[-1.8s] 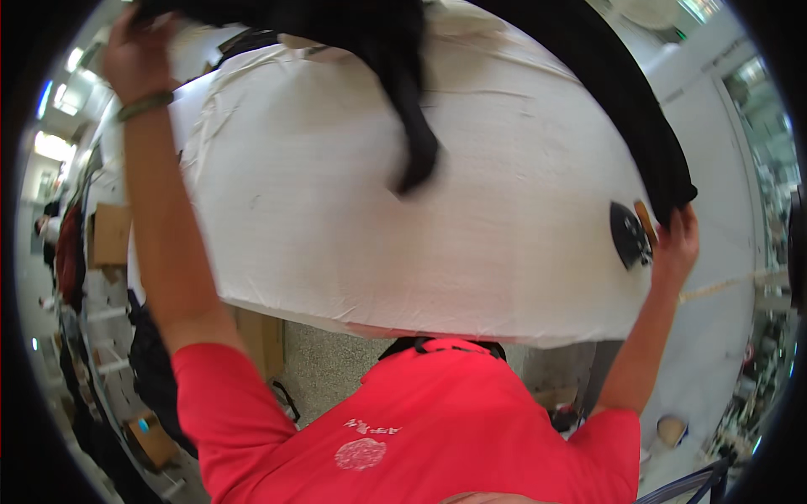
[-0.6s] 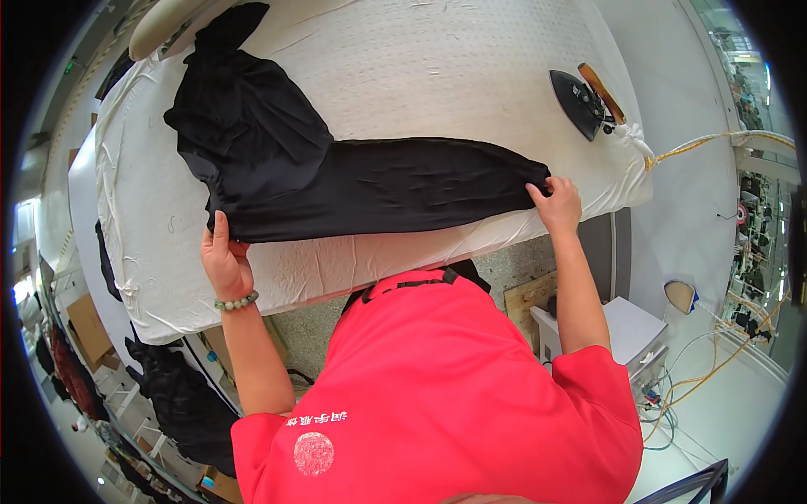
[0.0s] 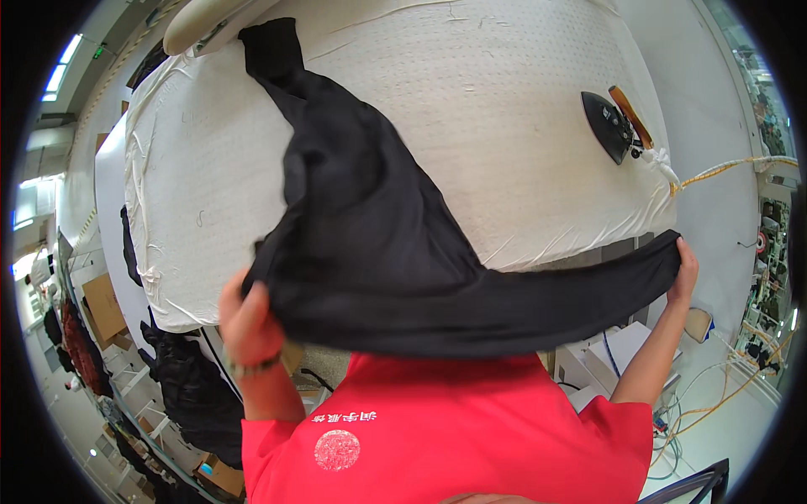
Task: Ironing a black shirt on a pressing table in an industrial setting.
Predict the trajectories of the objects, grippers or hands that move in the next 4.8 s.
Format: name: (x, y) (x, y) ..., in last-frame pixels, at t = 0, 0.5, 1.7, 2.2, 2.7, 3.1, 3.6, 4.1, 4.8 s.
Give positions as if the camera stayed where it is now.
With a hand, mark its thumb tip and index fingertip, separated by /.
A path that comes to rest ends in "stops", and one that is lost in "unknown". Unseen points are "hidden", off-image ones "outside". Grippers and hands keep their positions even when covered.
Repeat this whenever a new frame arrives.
black long-sleeved shirt: (372, 239) (249, 105) (304, 187) (314, 169) (304, 145) (297, 145) (288, 140) (291, 136) (304, 132)
left hand: (254, 276)/(277, 265) (145, 188)/(149, 172) (262, 277)/(259, 271) (294, 239)/(284, 223) (355, 195)/(352, 186) (354, 189)/(345, 184) (353, 179)/(343, 177) (351, 172)/(340, 171) (353, 166)/(345, 167)
right hand: (676, 235)/(668, 230) (585, 131)/(572, 121) (568, 203)/(559, 199) (571, 200)/(571, 191) (563, 191)/(566, 188) (558, 175)/(563, 173) (556, 170)/(560, 172) (554, 168)/(562, 169) (556, 156)/(560, 159)

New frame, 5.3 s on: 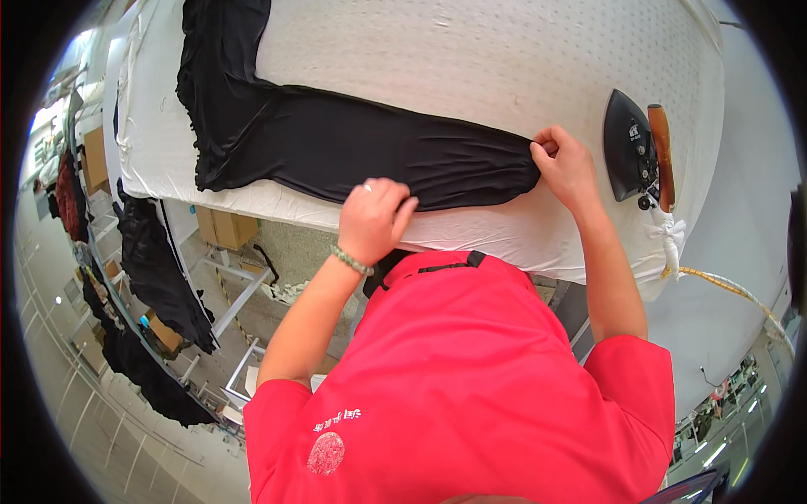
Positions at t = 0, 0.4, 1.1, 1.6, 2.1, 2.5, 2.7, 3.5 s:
black long-sleeved shirt: (246, 107) (257, 110) (269, 122) (267, 131) (286, 137) (274, 128) (275, 128) (253, 107)
steam iron with wooden handle: (636, 149) (636, 149) (629, 140) (480, 101) (486, 106) (420, 88) (349, 73) (340, 70)
left hand: (406, 211)/(405, 192) (473, 171)/(483, 148) (525, 185)/(536, 160) (526, 185)/(533, 161) (273, 78)/(272, 74) (277, 66)/(273, 63) (283, 63)/(284, 53) (203, 172)/(209, 170)
right hand: (536, 145)/(542, 145) (535, 149)/(540, 155) (643, 135)/(656, 134) (511, 101)/(488, 64) (524, 109)/(501, 74) (449, 87)/(437, 60) (370, 64)/(372, 46) (362, 62)/(372, 37)

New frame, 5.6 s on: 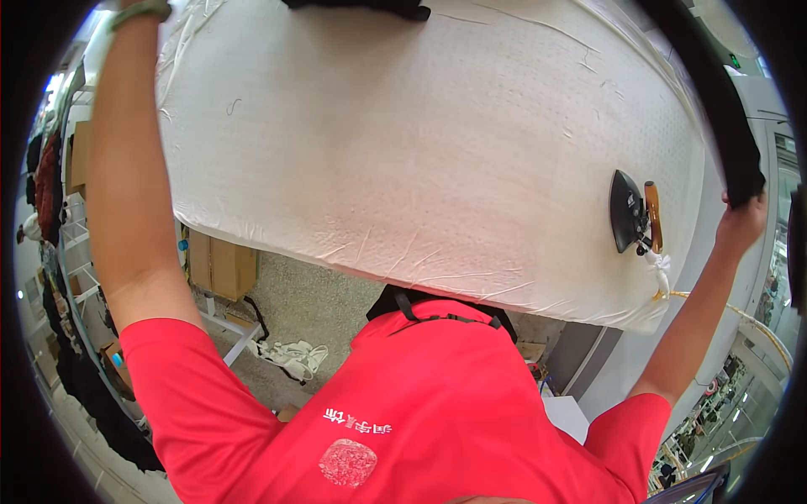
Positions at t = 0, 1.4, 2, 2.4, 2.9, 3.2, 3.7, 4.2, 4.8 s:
black long-sleeved shirt: (359, 5) (431, 173) (422, 182) (419, 182) (412, 173) (405, 179) (419, 188) (452, 149) (454, 131)
steam iron with wooden handle: (634, 214) (627, 208) (598, 205) (586, 205) (452, 229) (478, 224) (566, 211) (566, 248) (580, 135)
right hand: (737, 176)/(728, 171) (637, 201)/(652, 189) (605, 191)/(618, 203) (590, 203)/(603, 199) (468, 240)/(476, 217) (488, 237)/(500, 212) (567, 216)/(588, 205) (576, 247)/(590, 242) (586, 131)/(599, 131)

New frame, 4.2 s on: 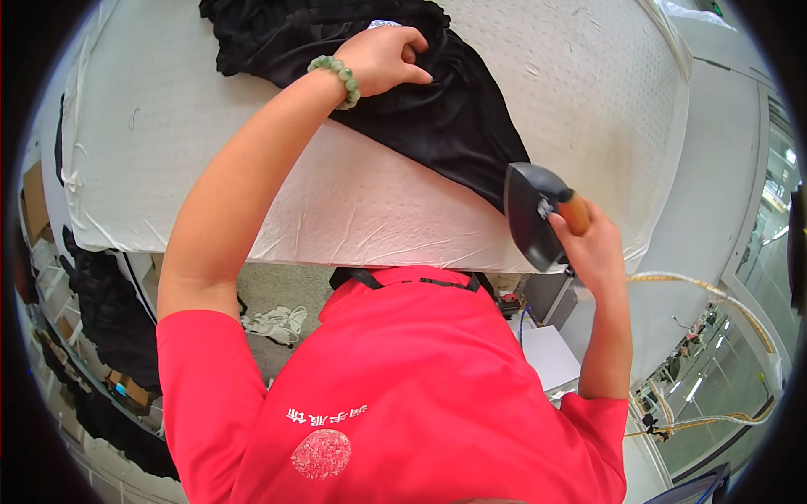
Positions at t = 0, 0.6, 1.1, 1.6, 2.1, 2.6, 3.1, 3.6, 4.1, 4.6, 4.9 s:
black long-sleeved shirt: (397, 107) (397, 86) (352, 9) (454, 216) (468, 182) (465, 199) (547, 285) (495, 228) (483, 234) (471, 236) (488, 255)
steam iron with wooden handle: (542, 213) (560, 76) (626, 167) (654, 191) stops
left hand: (428, 66)/(424, 47) (424, 28)/(420, 23) (511, 86)/(478, 74) (530, 434)/(544, 419) (359, 209)/(330, 186) (404, 60)/(399, 50) (318, 271)/(300, 277) (324, 255)/(322, 247) (359, 200)/(331, 212) (350, 208)/(334, 202) (225, 133)/(239, 113)
right hand: (555, 218)/(570, 208) (568, 77)/(582, 77) (637, 156)/(638, 166) (446, 99)/(420, 113) (562, 248)/(557, 241) (562, 189)/(570, 180) (671, 205)/(691, 210) (574, 242)/(578, 234) (542, 245)/(552, 231) (585, 222)/(585, 212) (675, 260)/(671, 247)

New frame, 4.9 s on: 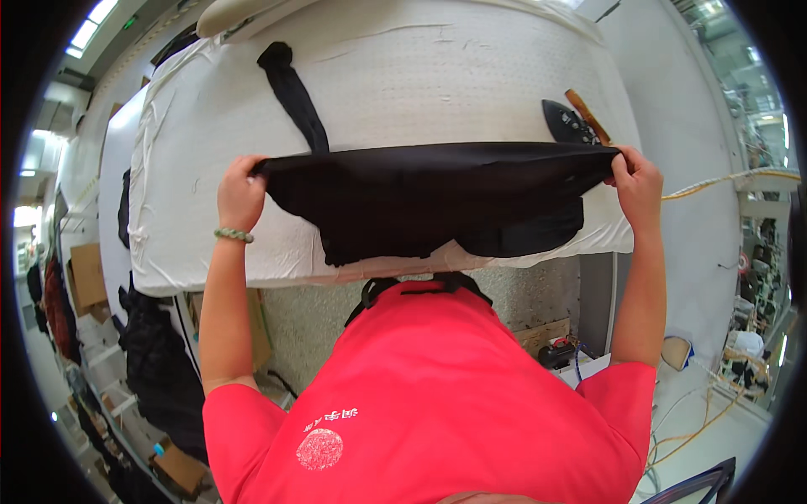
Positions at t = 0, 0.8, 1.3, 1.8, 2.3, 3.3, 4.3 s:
black long-sleeved shirt: (422, 202) (426, 213) (407, 193) (384, 172) (376, 142) (359, 190) (368, 94)
left hand: (257, 168)/(265, 158) (250, 172)/(245, 175) (200, 176)/(211, 164) (72, 140)/(84, 108) (69, 131)/(78, 110) (167, 96)/(179, 95) (224, 192)/(230, 192)
right hand: (618, 154)/(612, 149) (659, 153)/(647, 149) (679, 143)/(665, 132) (717, 154)/(701, 129) (729, 169)/(728, 132) (583, 69)/(575, 76) (566, 136)/(562, 133)

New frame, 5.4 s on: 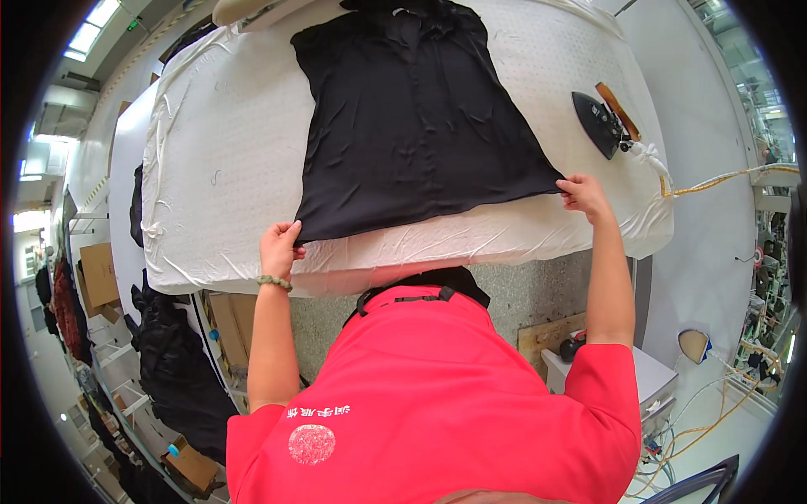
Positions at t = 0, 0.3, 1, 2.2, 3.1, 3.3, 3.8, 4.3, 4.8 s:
black long-sleeved shirt: (410, 132) (402, 102) (414, 127) (412, 116) (415, 125) (415, 120) (419, 114) (413, 116) (415, 106)
left hand: (296, 218)/(293, 224) (268, 210)/(267, 216) (296, 219)/(290, 215) (291, 33)/(273, 30) (361, 36)/(351, 30) (363, 26)/(350, 26) (363, 14)/(345, 20) (367, 31)/(368, 24) (393, 26)/(388, 13)
right hand: (561, 176)/(564, 182) (601, 152)/(605, 159) (568, 178)/(575, 179) outside (445, 21)/(447, 15) (448, 13)/(453, 8) (442, 6)/outside (436, 18)/(432, 14) (421, 17)/(423, 7)

